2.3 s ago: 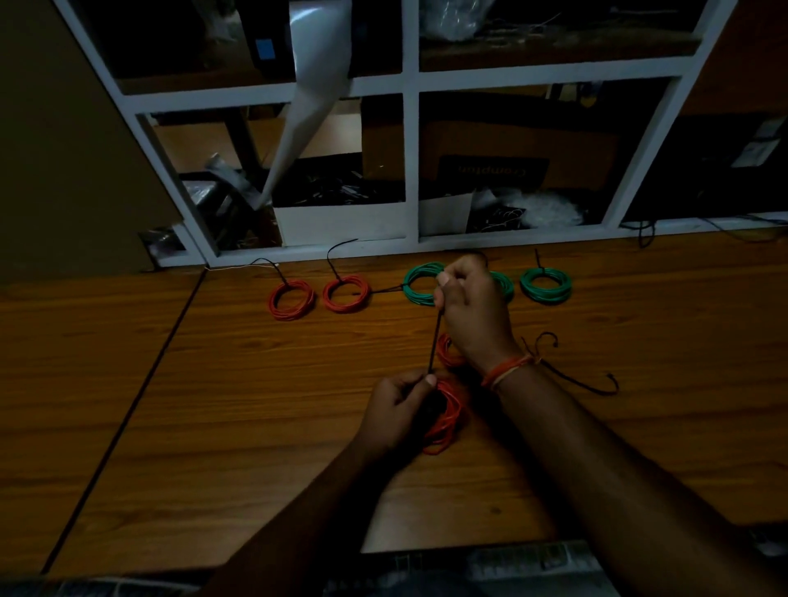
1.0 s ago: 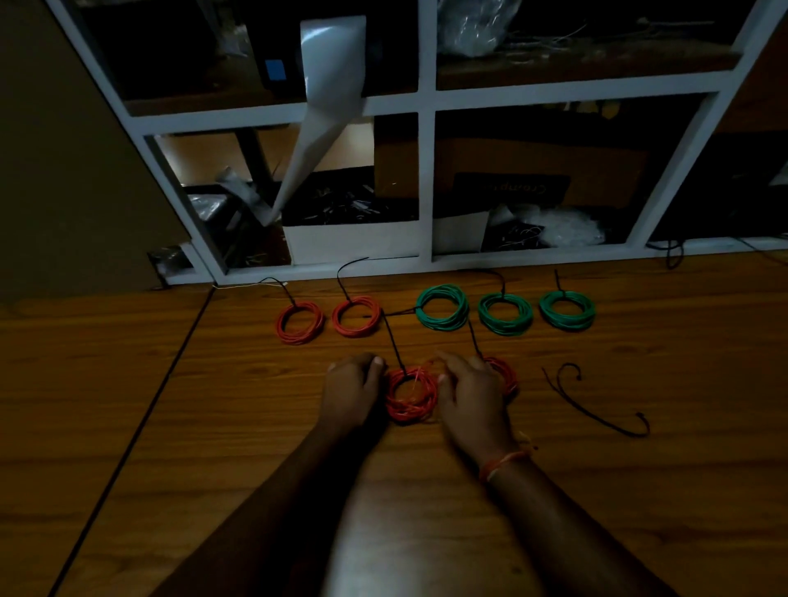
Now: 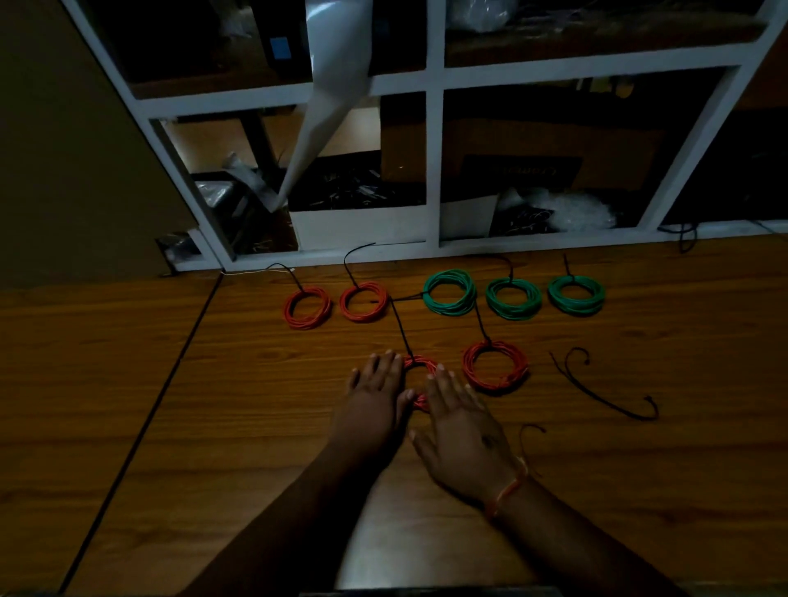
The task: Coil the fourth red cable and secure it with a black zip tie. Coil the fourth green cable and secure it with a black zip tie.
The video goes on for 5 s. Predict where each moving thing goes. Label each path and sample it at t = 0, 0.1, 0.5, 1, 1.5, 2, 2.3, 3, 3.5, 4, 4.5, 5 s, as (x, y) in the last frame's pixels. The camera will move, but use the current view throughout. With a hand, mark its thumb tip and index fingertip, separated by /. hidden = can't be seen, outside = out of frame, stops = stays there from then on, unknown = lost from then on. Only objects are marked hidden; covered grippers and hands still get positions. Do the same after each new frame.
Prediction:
red cable coil with black zip tie: (420, 382) (422, 383) (419, 383) (401, 388) stops
green cable: hidden hidden hidden hidden outside outside outside outside outside outside (107, 337) (107, 359)
left hand: (410, 386)/(398, 350) (411, 389)/(400, 352) (409, 403)/(398, 355) (202, 397)/(187, 354) outside outside outside outside outside outside outside outside
right hand: (414, 422)/(430, 366) (424, 419)/(430, 368) (430, 410)/(433, 351) (234, 404)/(235, 349) outside outside outside outside outside outside (124, 339)/(111, 331) (64, 394)/(51, 368)

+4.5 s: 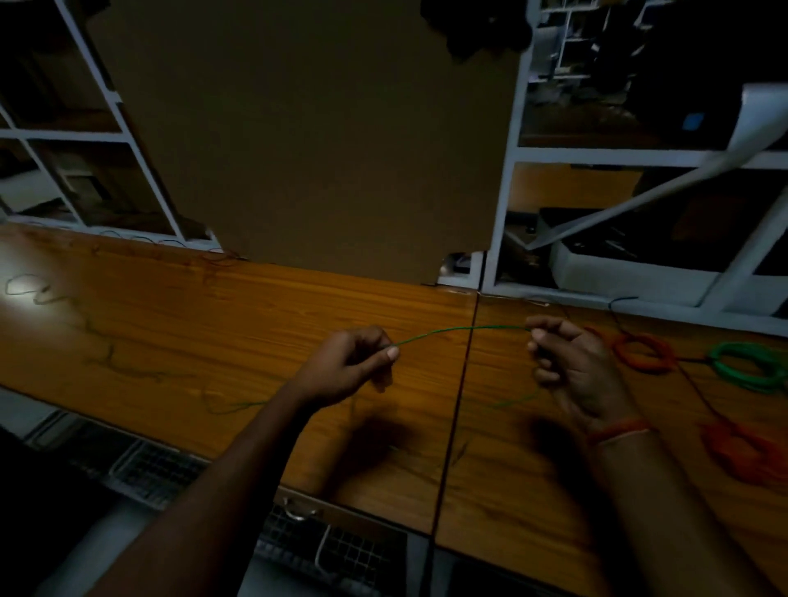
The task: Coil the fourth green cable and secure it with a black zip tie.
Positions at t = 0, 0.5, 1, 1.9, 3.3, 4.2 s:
green cable: (456, 329) (448, 346) (386, 322) (257, 396) (444, 448) (514, 400)
left hand: (394, 350)/(389, 365) (434, 334)/(430, 364) (309, 281)/(323, 292) (202, 409)/(196, 417) (420, 368)/(450, 357) (517, 458)/(546, 482)
right hand: (532, 336)/(528, 327) (483, 369)/(480, 345) (388, 382)/(391, 397) (329, 415)/(323, 420) (543, 536)/(533, 548) (559, 404)/(540, 418)

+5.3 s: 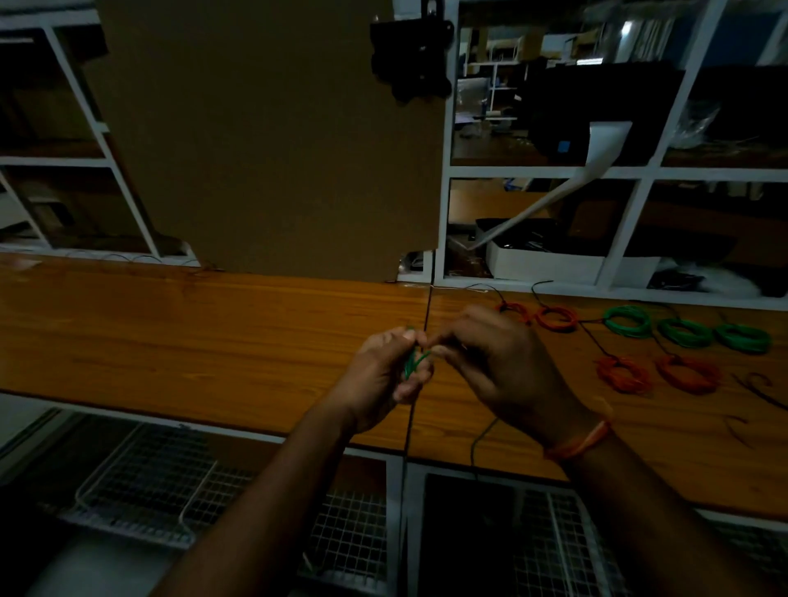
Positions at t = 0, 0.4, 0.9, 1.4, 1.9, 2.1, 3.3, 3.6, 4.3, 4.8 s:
green cable: (414, 363) (424, 351) (434, 381) (385, 346) (412, 373) (420, 359) (435, 388) (402, 351) (394, 376) (430, 392)
left hand: (412, 331)/(422, 344) (425, 339)/(433, 356) (421, 346)/(425, 363) (359, 323)/(360, 324) (411, 337)/(427, 352) (415, 347)/(429, 365) (416, 347)/(421, 365) (382, 327)/(366, 336) (385, 333)/(402, 353) (414, 344)/(436, 389)
right hand: (439, 346)/(432, 343) (444, 331)/(430, 335) (449, 342)/(452, 376) (457, 423)/(462, 435) (434, 384)/(420, 361) (441, 352)/(436, 339) (449, 345)/(465, 380) (463, 387)/(459, 376) (441, 408)/(432, 405) (454, 334)/(450, 333)

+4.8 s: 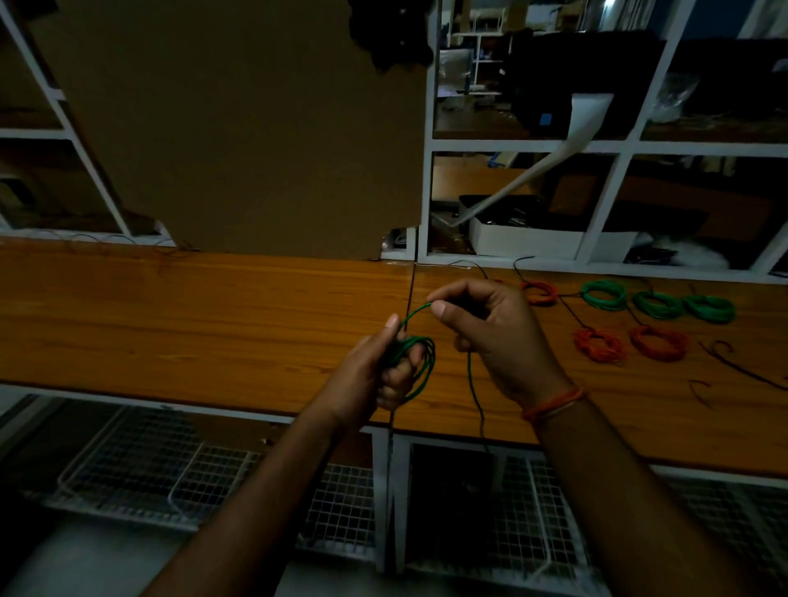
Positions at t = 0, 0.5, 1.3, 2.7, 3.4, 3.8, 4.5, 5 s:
green cable: (412, 363) (402, 352) (372, 355) (415, 379) (363, 366) (365, 360) (402, 373) (429, 381)
left hand: (397, 317)/(418, 360) (379, 318)/(399, 323) (365, 318)/(385, 313) (389, 338)/(394, 362) (338, 340)/(341, 344) (340, 334)/(344, 339) (410, 350)/(407, 371) (423, 353)/(416, 385)
right hand: (436, 306)/(432, 305) (433, 366)/(426, 377) (412, 401)/(415, 411) (438, 337)/(438, 376) (442, 416)/(441, 428) (427, 428)/(418, 432) (424, 379)/(415, 368) (444, 357)/(438, 347)

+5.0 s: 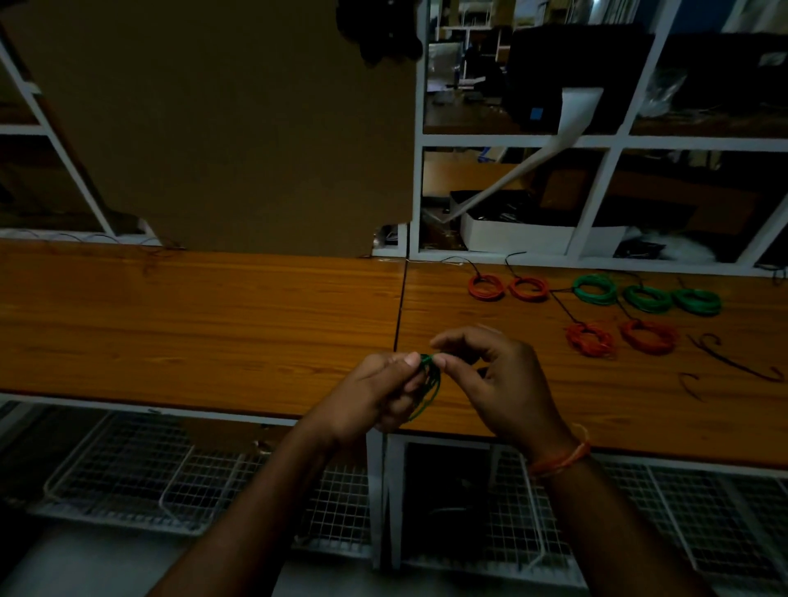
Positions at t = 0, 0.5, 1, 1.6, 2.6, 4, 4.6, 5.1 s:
green cable: (424, 382) (424, 387) (416, 386) (392, 376) (397, 377) (338, 360) (375, 376) (387, 396)
left hand: (417, 353)/(411, 385) (398, 341)/(397, 374) (399, 348)/(401, 367) (364, 342)/(356, 358) (392, 354)/(401, 383) (305, 331)/(314, 344) (366, 356)/(382, 380) (381, 372)/(376, 409)
right hand: (439, 356)/(432, 346) (445, 343)/(435, 378) (439, 339)/(439, 374) (443, 371)/(436, 391) (417, 381)/(406, 374) (436, 438)/(420, 429) (374, 408)/(387, 418) (421, 380)/(419, 384)

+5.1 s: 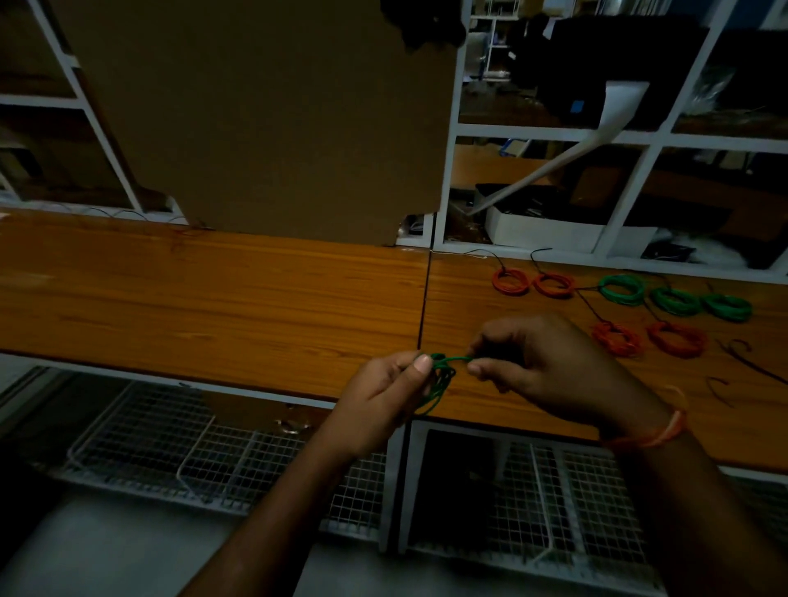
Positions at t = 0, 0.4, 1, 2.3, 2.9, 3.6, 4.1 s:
green cable: (433, 379) (436, 385) (400, 371) (640, 366) (674, 379) (668, 381) (667, 381)
black zip tie: (733, 346) (733, 346) (733, 346) (733, 346) (733, 346) (752, 345) (761, 329)
left hand: (427, 356)/(421, 391) (422, 351)/(415, 388) (384, 336)/(375, 369) (627, 342)/(625, 345) (673, 351)/(664, 360) (663, 354)/(655, 362) (659, 354)/(659, 360)
right hand: (467, 365)/(468, 369) (466, 340)/(457, 337) (421, 365)/(412, 345) (663, 361)/(659, 373) (759, 359)/(755, 355) (767, 359)/(767, 355) (762, 347)/(762, 339)

